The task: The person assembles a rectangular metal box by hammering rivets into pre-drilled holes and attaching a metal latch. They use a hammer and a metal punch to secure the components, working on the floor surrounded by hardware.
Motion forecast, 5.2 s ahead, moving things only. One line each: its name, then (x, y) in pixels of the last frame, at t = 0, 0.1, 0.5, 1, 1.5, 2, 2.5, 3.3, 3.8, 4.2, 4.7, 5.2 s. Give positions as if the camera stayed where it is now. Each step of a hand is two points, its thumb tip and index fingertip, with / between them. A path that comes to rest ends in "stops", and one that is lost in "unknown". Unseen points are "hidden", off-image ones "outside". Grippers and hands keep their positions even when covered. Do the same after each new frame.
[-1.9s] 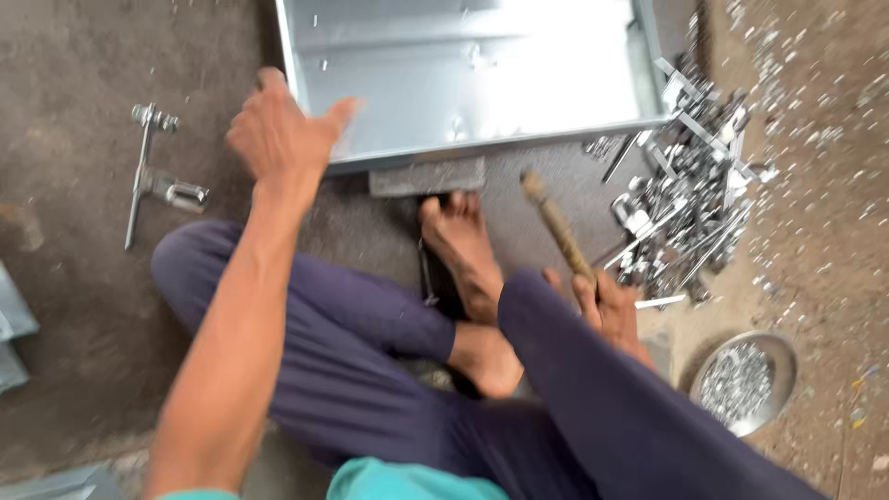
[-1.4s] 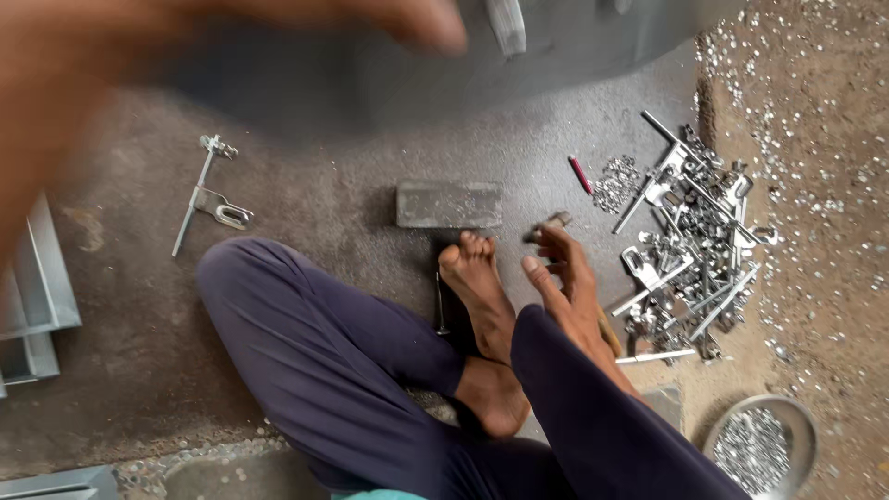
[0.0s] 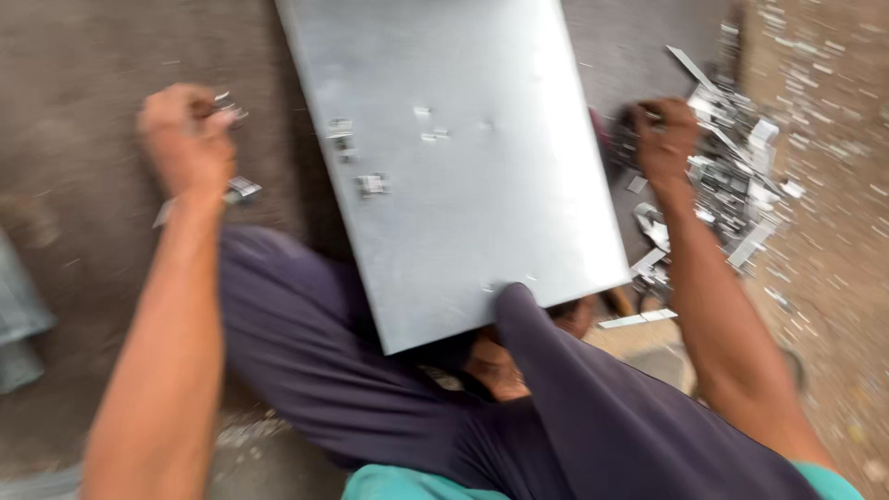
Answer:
galvanized metal box lid: (451, 153) (451, 153) (451, 153) (451, 153) (451, 153) (451, 153) (451, 153) (451, 153) (451, 153) (436, 170) (474, 219) (668, 62)
metal sliding bolt latch: (215, 167) (213, 149) (391, 161) (401, 155) (359, 139) (389, 139) (402, 142) (397, 147) (356, 148) (378, 162) (467, 229) (529, 196)
small metal latch bracket: hidden hidden (619, 107) (565, 112) (501, 117) (423, 123) (433, 134) (445, 126) hidden hidden hidden hidden
left hand: (222, 107)/(204, 99) (203, 93)/(187, 84) (479, 159)/(478, 142) (497, 141)/(495, 129) (400, 129)/(399, 119) (421, 131)/(413, 122) (428, 137)/(419, 128) (433, 130)/(436, 116) (400, 131)/(404, 104) (373, 200)/(379, 169) (437, 382)/(406, 200) (544, 216)/(666, 148)
right hand: (634, 107)/(640, 107) (631, 107)/(637, 112) (629, 117)/(630, 105) (651, 100)/(651, 97) (550, 94)/(551, 92) (432, 103)/(432, 100) (434, 116)/(435, 105) (439, 126)/(471, 95) (413, 117)/(421, 94) (440, 127)/(436, 108) (536, 174)/(536, 131) (756, 162)/(703, 114)

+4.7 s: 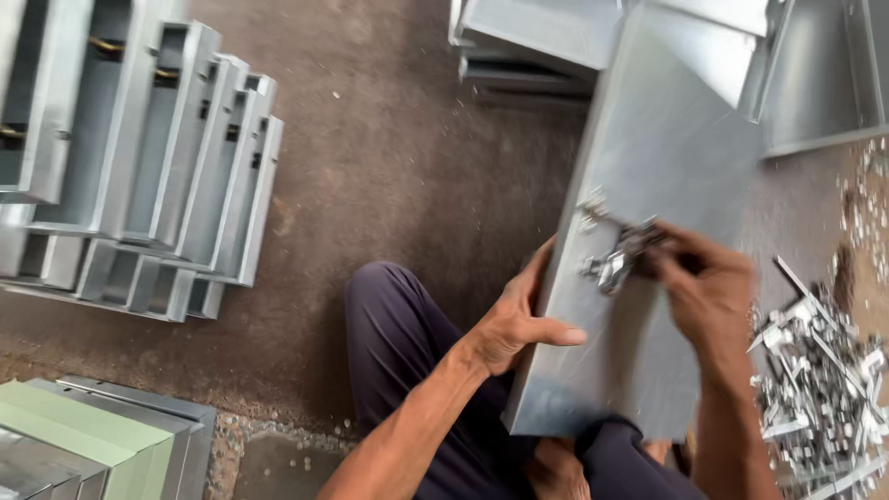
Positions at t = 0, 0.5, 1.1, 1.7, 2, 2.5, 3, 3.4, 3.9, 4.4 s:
galvanized metal box lid: (646, 222) (761, 173) (656, 186) (630, 163) (633, 146) (603, 135) (567, 162) (569, 173) (574, 179) (576, 172)
wooden-handled hammer: (709, 299) (709, 299) (709, 299) (709, 299) (709, 299) (718, 302) (722, 305) (703, 242) (691, 193) (743, 265)
metal sliding bolt latch: (621, 244) (637, 258) (654, 271) (628, 254) (613, 234) (599, 224) (575, 287) (575, 291) (573, 291) (571, 279)
left hand: (578, 338)/(577, 225) (668, 256)/(762, 219) (575, 235)/(583, 231) (563, 205)/(586, 196) (568, 165)/(595, 160) (549, 167)/(571, 162) (535, 223)/(552, 221) stops
right hand: (653, 246)/(658, 218) (821, 278)/(780, 235) (680, 223)/(653, 216) (641, 241)/(657, 229) (612, 228)/(635, 202) (665, 214)/(690, 202) (734, 368)/(740, 380) (708, 321)/(698, 319) (685, 273)/(678, 303) (684, 280)/(675, 306)

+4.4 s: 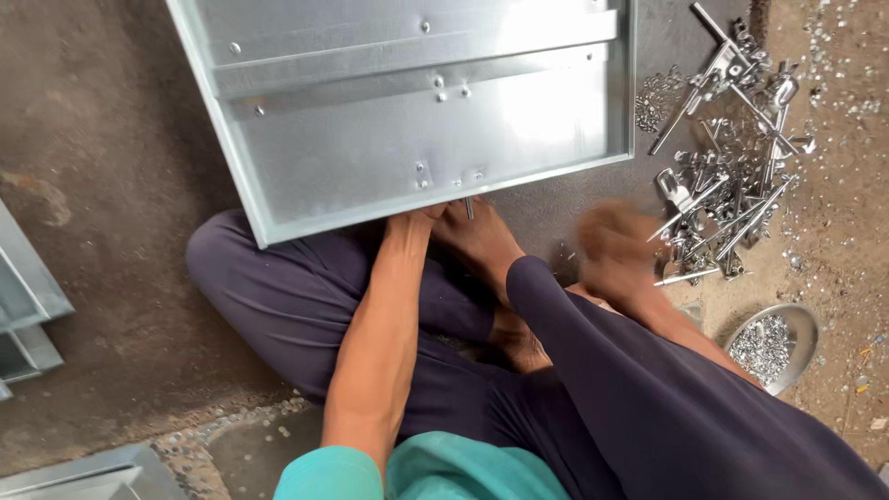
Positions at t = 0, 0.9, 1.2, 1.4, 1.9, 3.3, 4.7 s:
galvanized metal box lid: (417, 86) (447, 57) (454, 62) (465, 53) (455, 68) (455, 80) hidden
wooden-handled hammer: (614, 239) (609, 66) (604, 59) (604, 50) (602, 67) (552, 215) (556, 273)
metal sliding bolt latch: (469, 208) (499, 204) (503, 196) (505, 191) (498, 199) (498, 211) hidden
left hand: (408, 150)/(427, 138) (430, 157)/(452, 146) (429, 148)/(452, 134) (430, 142)/(460, 133) (488, 206)/(478, 174) (430, 190)/(468, 127) unknown
right hand: (572, 215)/(572, 240) (582, 171)/(612, 156) (576, 161)/(606, 148) (575, 156)/(603, 142) (574, 160)/(603, 150) (520, 219)/(514, 238) (244, 498)/(223, 487)

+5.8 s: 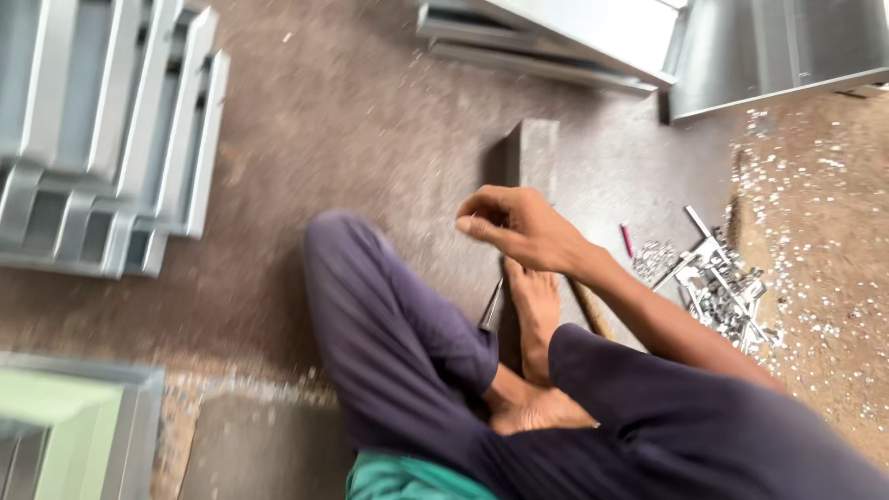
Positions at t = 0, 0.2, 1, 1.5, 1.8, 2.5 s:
rectangular iron anvil block: (533, 158) (533, 158) (526, 178) (533, 157) hidden hidden
galvanized metal box lid: (781, 53) (781, 53) (728, 12) (562, 77) (535, 94) (572, 97)
left hand: (149, 324)/(107, 324) (338, 284)/(314, 268) (488, 184)/(528, 150) (485, 137)/(473, 138) (459, 160)/(446, 147) (623, 228)/(620, 227)
right hand: (472, 225)/(473, 219) (539, 129)/(545, 115) (721, 10)/(734, 9) (585, 136)/(589, 145) (605, 189)/(604, 194) (691, 271)/(701, 268)

